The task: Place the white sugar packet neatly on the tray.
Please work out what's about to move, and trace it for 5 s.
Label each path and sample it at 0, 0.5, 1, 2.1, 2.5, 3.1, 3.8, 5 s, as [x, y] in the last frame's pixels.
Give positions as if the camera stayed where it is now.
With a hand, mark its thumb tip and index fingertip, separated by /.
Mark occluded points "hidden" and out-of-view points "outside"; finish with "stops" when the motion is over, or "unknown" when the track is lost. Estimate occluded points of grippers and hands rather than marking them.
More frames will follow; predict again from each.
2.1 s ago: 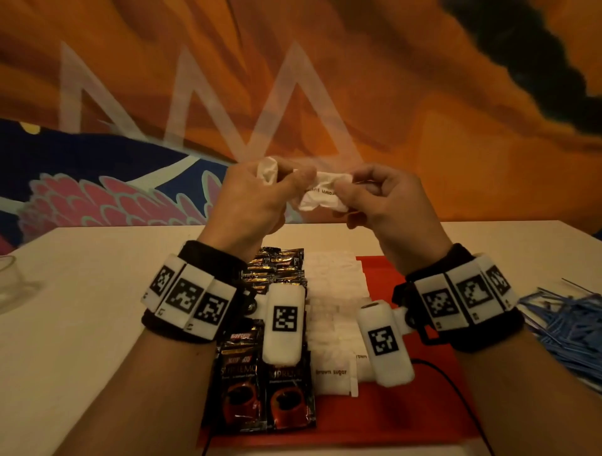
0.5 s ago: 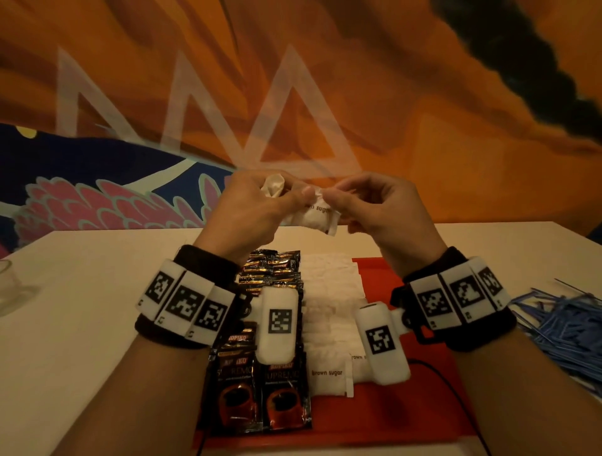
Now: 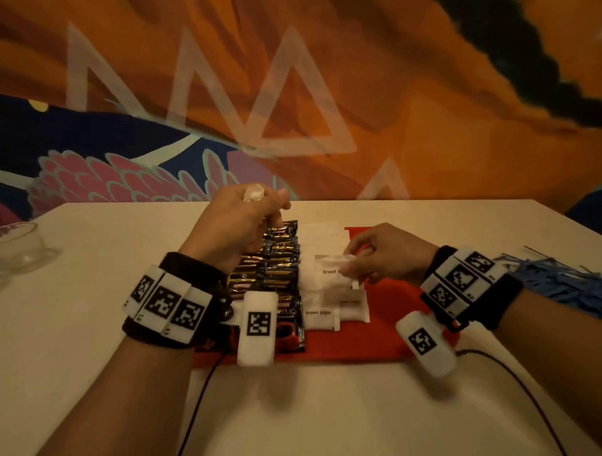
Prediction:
white sugar packet: [336, 272] [348, 324] [352, 332] stops
white sugar packet: [254, 194] [251, 258] [257, 296] [306, 277] [312, 268] [308, 259] [319, 292] [314, 335]
left hand: [282, 189]/[286, 206] [284, 244]/[286, 261] [264, 241]/[286, 274] [291, 262]/[296, 264] [295, 254]/[306, 256] [290, 249]/[295, 246] [282, 251]/[291, 258] [229, 240]/[265, 258]
right hand: [338, 270]/[344, 266] [346, 312]/[361, 300] [344, 323]/[333, 311] [310, 266]/[319, 252] [301, 276]/[303, 260] [316, 238]/[322, 239] [319, 290]/[327, 290] [317, 330]/[306, 316]

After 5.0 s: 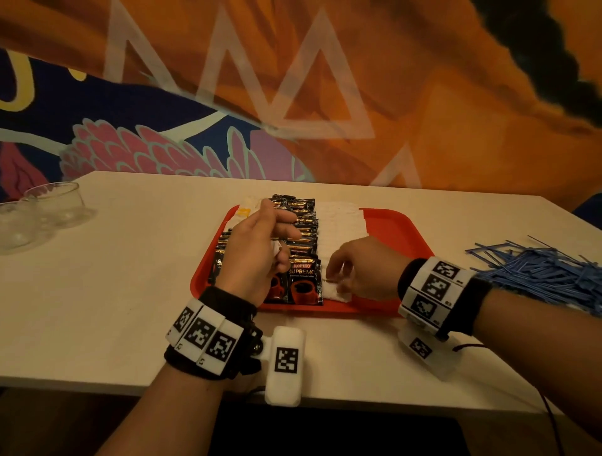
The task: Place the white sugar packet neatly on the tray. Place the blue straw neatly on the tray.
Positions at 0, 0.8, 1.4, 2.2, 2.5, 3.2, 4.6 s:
white sugar packet: [277, 247] [320, 219] [326, 224] [332, 217] [337, 222] [360, 280] hidden
left hand: [266, 198]/[295, 217] [314, 215]/[321, 218] [312, 207]/[316, 202] [323, 214]/[326, 206] [329, 227]/[333, 195] [310, 239]/[316, 216] [577, 283]/[540, 269]
right hand: [334, 288]/[324, 277] [322, 213]/[327, 214] [338, 218]/[344, 218] [329, 217]/[341, 176] [334, 228]/[336, 230] [362, 289]/[370, 277] [562, 308]/[555, 310]

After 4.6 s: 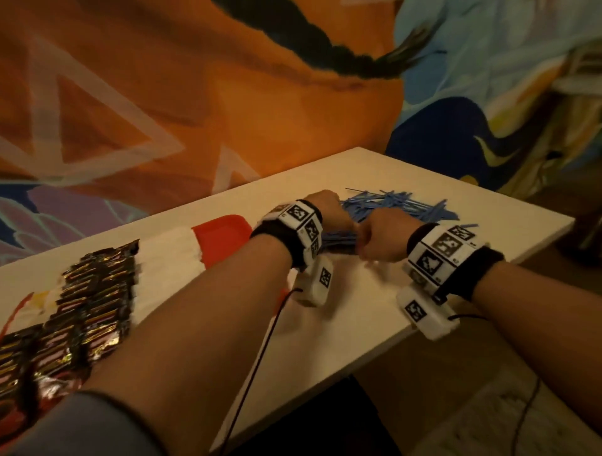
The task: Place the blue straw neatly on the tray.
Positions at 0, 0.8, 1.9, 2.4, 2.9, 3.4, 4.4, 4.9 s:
bundle of blue straws: [340, 240] [345, 227] [317, 211] [293, 179] [249, 152] [165, 147] [123, 181] [137, 186]
left hand: [365, 224]/[344, 222] [345, 217]/[336, 201] [321, 209]/[322, 222] [298, 175]/[302, 173] [256, 119]/[264, 136] [158, 109]/[173, 139] [114, 144]/[128, 175] [143, 144]/[152, 164]
right hand: [362, 250]/[362, 252] [384, 223]/[388, 217] [380, 220]/[386, 215] [364, 217]/[369, 212] [278, 213]/[273, 194] [189, 227]/[191, 225] [154, 254]/[146, 250] [58, 121]/[92, 132]

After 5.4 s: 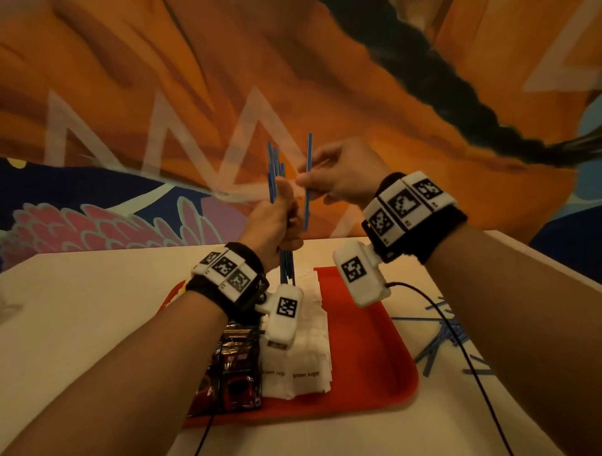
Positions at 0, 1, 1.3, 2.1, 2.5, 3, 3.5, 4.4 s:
bundle of blue straws: [282, 216] [266, 212] [269, 215] [289, 223] [278, 236] [284, 243] [287, 233] [285, 226]
left hand: [285, 175]/[302, 209] [275, 176]/[275, 198] [282, 184]/[287, 206] [301, 231]/[281, 236] [258, 237]/[254, 242] [271, 247]/[279, 215] [284, 232]/[287, 221] [280, 228]/[284, 218]
right hand: [295, 177]/[300, 176] [281, 249]/[264, 265] [289, 258]/[265, 250] [308, 155]/[292, 182] [278, 249]/[276, 226] [284, 236]/[292, 250] [298, 231]/[309, 236] [316, 180]/[289, 192]

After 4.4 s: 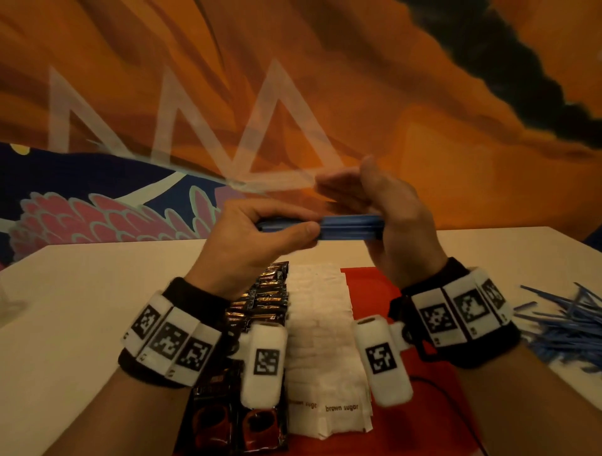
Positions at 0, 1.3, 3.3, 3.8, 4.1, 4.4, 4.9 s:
bundle of blue straws: [322, 228] [312, 237] hidden hidden hidden [412, 319] [416, 313]
left hand: [315, 230]/[319, 217] [292, 191]/[279, 218] [408, 293]/[404, 299] unknown
right hand: [364, 168]/[326, 183] [304, 276]/[305, 249] [428, 339]/[421, 311] [427, 334]/[422, 309] [422, 309]/[410, 307] [423, 315]/[405, 310] [495, 329]/[473, 300]

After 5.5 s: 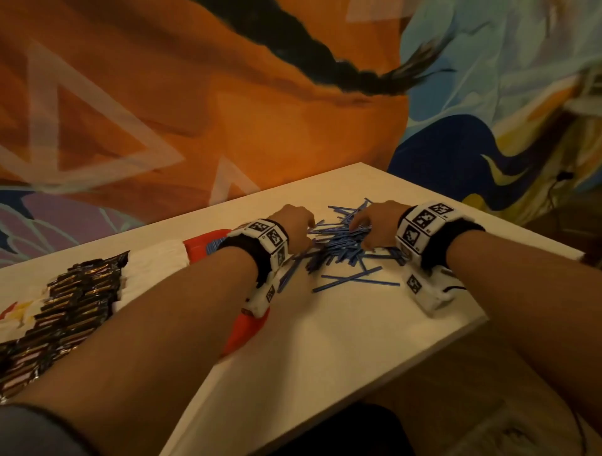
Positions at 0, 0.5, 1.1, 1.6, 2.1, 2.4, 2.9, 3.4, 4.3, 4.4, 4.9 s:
bundle of blue straws: hidden [358, 247] [350, 237] [324, 238] [307, 234] [305, 234] [297, 208] [300, 197] [284, 187] [279, 183] [244, 173]
left hand: [314, 241]/[310, 224] [375, 262]/[347, 246] [338, 240]/[328, 230] [318, 231]/[310, 231] [310, 233]/[307, 240] [323, 235]/[308, 244] [318, 194]/[313, 208] [321, 184]/[314, 198] [307, 168]/[300, 185] [301, 162]/[300, 173] [269, 151]/[266, 177]
right hand: [362, 245]/[354, 229] [390, 232]/[374, 228] [389, 236]/[372, 230] [392, 234]/[378, 226] [379, 239]/[366, 230] [371, 243]/[358, 233] [360, 242]/[349, 231] [311, 160]/[323, 164] [313, 134]/[313, 132] [309, 131]/[306, 124] [279, 122]/[264, 110]

